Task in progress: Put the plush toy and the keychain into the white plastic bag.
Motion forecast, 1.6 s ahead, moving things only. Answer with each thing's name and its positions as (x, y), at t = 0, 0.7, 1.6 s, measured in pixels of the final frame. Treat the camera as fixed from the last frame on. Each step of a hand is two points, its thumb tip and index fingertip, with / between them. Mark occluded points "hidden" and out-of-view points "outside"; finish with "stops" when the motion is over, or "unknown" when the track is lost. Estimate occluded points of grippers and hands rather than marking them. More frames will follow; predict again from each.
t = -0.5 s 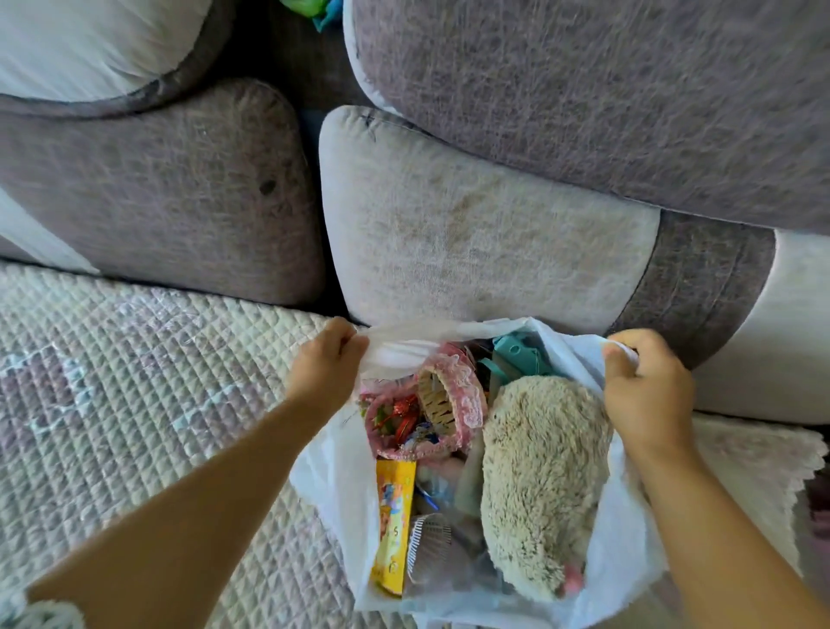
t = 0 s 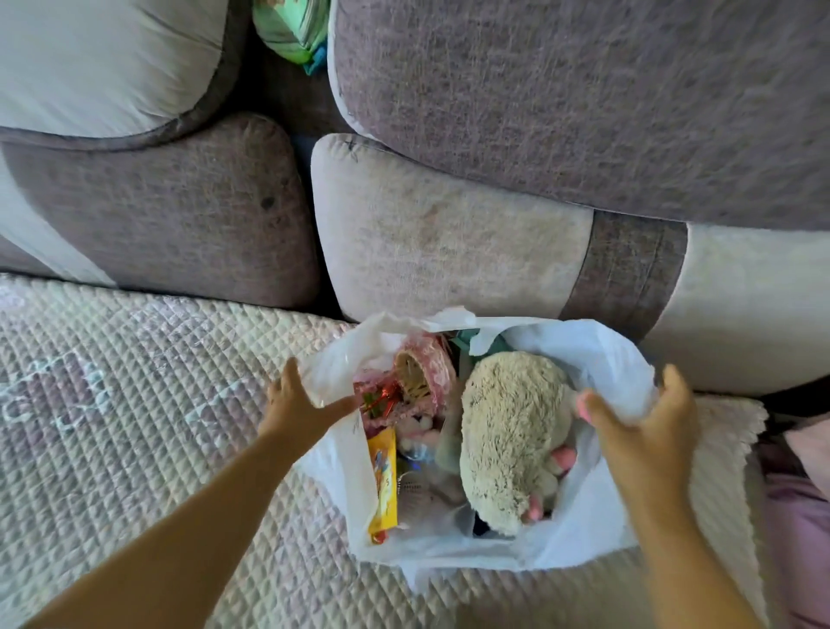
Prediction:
white plastic bag: (473, 444) (476, 452) (463, 505)
left hand: (357, 401)/(293, 357) (299, 479)/(292, 491) (363, 484)/(372, 450)
right hand: (585, 394)/(662, 369) (653, 506)/(665, 483) (567, 529)/(582, 500)

